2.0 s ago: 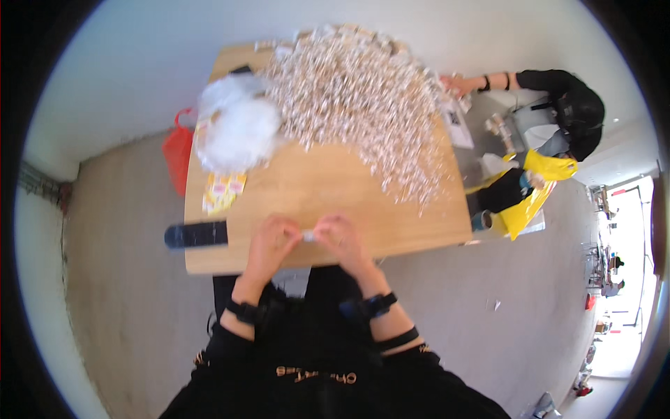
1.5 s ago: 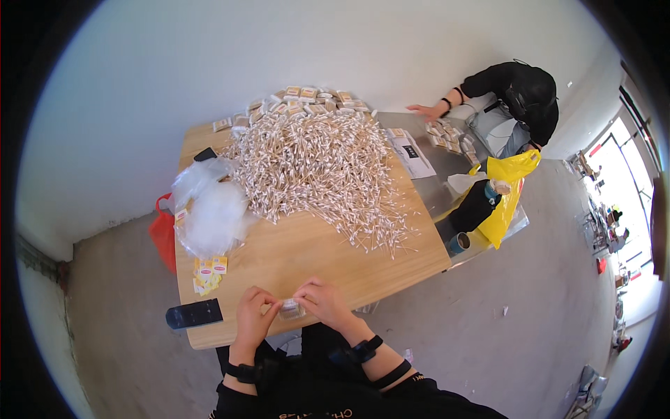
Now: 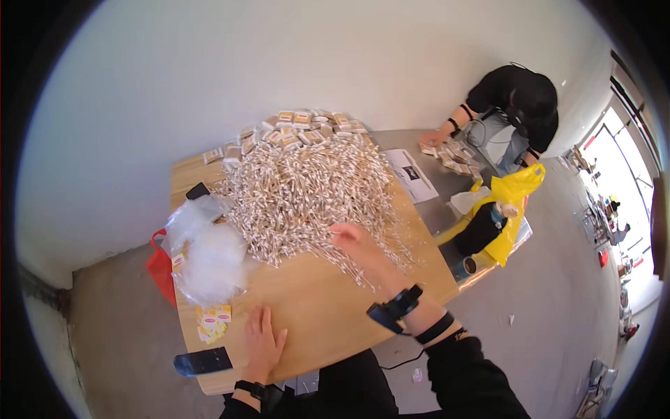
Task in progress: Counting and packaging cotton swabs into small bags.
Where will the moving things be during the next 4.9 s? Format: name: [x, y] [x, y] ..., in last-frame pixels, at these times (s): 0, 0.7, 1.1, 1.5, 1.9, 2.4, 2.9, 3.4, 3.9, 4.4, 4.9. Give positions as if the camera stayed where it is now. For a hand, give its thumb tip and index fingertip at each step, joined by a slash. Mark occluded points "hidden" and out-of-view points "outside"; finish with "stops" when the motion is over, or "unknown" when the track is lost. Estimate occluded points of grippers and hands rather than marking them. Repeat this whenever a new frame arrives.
swab packet with yellow label: hidden hidden hidden hidden hidden [353, 149] [353, 149] [353, 149] [353, 145] [391, 123] hidden
left hand: [284, 333]/[267, 309] [289, 346]/[273, 322] [286, 349]/[270, 326] [283, 347]/[266, 327] [285, 340]/[268, 321] [285, 339]/[270, 316] [292, 332]/[276, 311] [292, 331]/[277, 309] [294, 332]/[278, 311] stops
right hand: [334, 241]/[332, 232] [249, 145]/[243, 136] [301, 136]/[291, 129] [413, 123]/[412, 113] [406, 153]/[403, 156] [347, 161]/[347, 158] [375, 155]/[377, 153] [362, 181]/[360, 180] [362, 155]/[353, 142] [396, 130]/[398, 128] [356, 135]/[359, 125]

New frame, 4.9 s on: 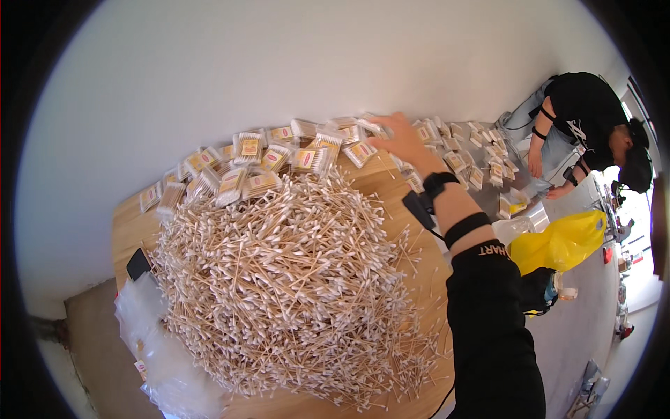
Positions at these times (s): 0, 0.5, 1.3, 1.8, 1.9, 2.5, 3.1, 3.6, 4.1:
swab packet with yellow label: [249, 148] [249, 148] [249, 148] [249, 148] [249, 148] [249, 148] [258, 141] [316, 127] [452, 100]
clear packet of wooden swabs: hidden hidden [338, 144] [338, 144] [338, 144] [438, 124] hidden hidden hidden
swab packet with yellow label: [309, 159] [337, 134] hidden hidden hidden hidden hidden hidden hidden
right hand: [368, 143]/[373, 123] [338, 146]/[348, 118] [354, 151]/[338, 140] [406, 139]/[408, 134] [361, 139]/[361, 124] [440, 124]/[453, 115] [274, 161]/[281, 127] [316, 144]/[334, 114] [434, 105]/[452, 93]

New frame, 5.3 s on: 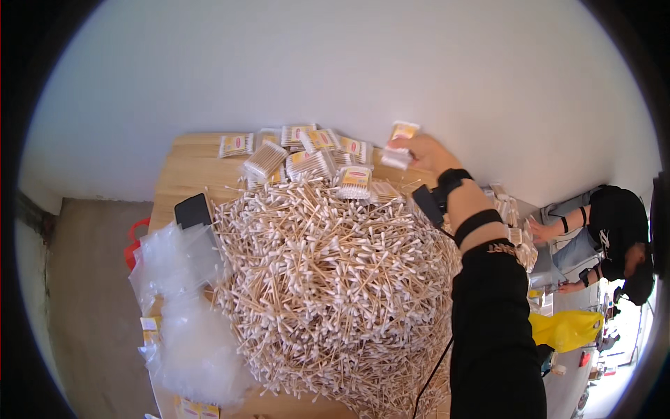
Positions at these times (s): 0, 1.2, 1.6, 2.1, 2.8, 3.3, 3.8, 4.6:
swab packet with yellow label: [237, 145] [237, 145] [237, 145] [237, 145] [237, 145] [261, 140] hidden hidden
clear packet of wooden swabs: [266, 159] [274, 155] [264, 136] [387, 248] hidden hidden hidden hidden
swab packet with yellow label: [355, 181] [350, 153] [420, 117] [416, 213] hidden hidden hidden hidden
swab packet with yellow label: [384, 191] [351, 184] [400, 144] [403, 230] hidden hidden hidden hidden
bunch of swab packets: [316, 150] [316, 150] [316, 150] [316, 150] [316, 150] [330, 150] [324, 133] [555, 224]
left hand: outside [289, 171]/[264, 164] [271, 156]/[268, 153] [413, 226]/[411, 219] [220, 150]/[205, 141] [273, 135]/[249, 125] [331, 135]/[318, 126] [585, 182]/[533, 151]
right hand: [391, 142]/[391, 137] [342, 167]/[339, 156] [400, 130]/[401, 120] [415, 176]/[394, 179] [445, 187]/[436, 188] [357, 137]/[354, 158] [327, 115]/[324, 129] [563, 246]/[552, 215]

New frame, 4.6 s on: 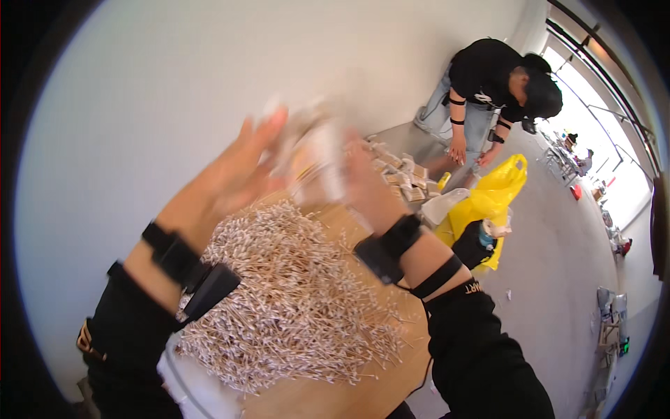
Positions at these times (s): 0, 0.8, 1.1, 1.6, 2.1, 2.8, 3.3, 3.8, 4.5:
clear packet of wooden swabs: hidden hidden hidden [183, 180] [326, 255] hidden hidden hidden hidden
left hand: [264, 128]/[260, 131] [147, 234]/[151, 237] [171, 239]/[173, 240] [151, 220]/[152, 211] [180, 328]/[181, 312] [238, 317]/[191, 271] [239, 310]/[200, 269] [240, 304]/[202, 270] [227, 309]/[191, 271]
right hand: [325, 164]/[309, 151] [305, 177]/[303, 181] [226, 198]/[226, 198] [186, 185]/[193, 183] [342, 249]/[339, 255] [314, 218]/[322, 208] [271, 218]/[272, 207] [250, 189]/[251, 185] [398, 174]/[394, 178]

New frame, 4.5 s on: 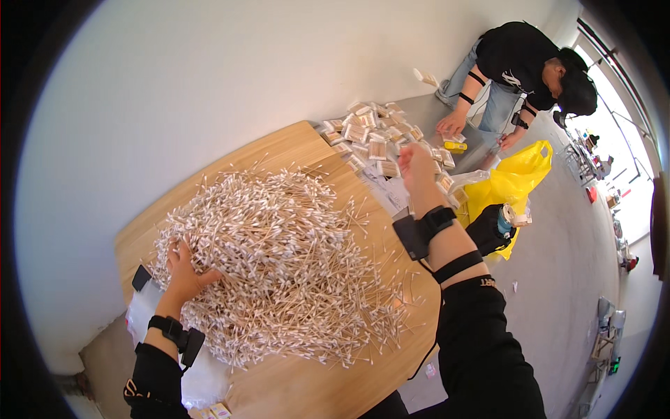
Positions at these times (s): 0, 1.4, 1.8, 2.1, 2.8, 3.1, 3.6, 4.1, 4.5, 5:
left hand: [216, 280]/[182, 239] [211, 293]/[174, 248] [210, 295]/[173, 249] [205, 293]/[171, 246] [182, 279]/[156, 241] [191, 412]/[169, 387] outside unknown
right hand: [409, 143]/[404, 147] [345, 161]/[337, 154] [392, 159]/[390, 152] [388, 182]/[387, 177] [406, 304]/[418, 284] [416, 315]/[433, 298] [377, 315]/[385, 299] [400, 347]/[400, 334] [387, 369]/[386, 356] [346, 387]/[344, 375]

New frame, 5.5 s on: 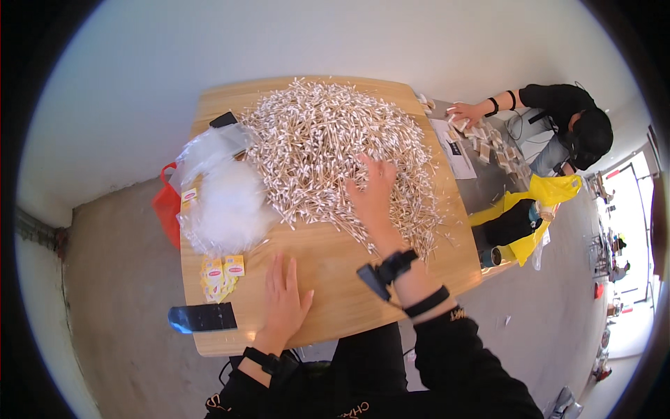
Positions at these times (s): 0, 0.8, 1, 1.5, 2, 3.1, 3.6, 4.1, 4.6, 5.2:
heap of loose cotton swabs: [335, 155] [340, 155] [337, 158] [333, 156] [343, 155] [341, 149] [348, 155] [351, 161] [349, 172] [340, 156]
right hand: [349, 183]/[363, 157] [332, 180]/[339, 155] [328, 199]/[337, 171] [374, 166]/[386, 140] [344, 179]/[350, 155] [372, 138]/[373, 127] [387, 167]/[398, 157] [437, 225]/[455, 222] [414, 212]/[426, 208] [392, 181]/[378, 176]

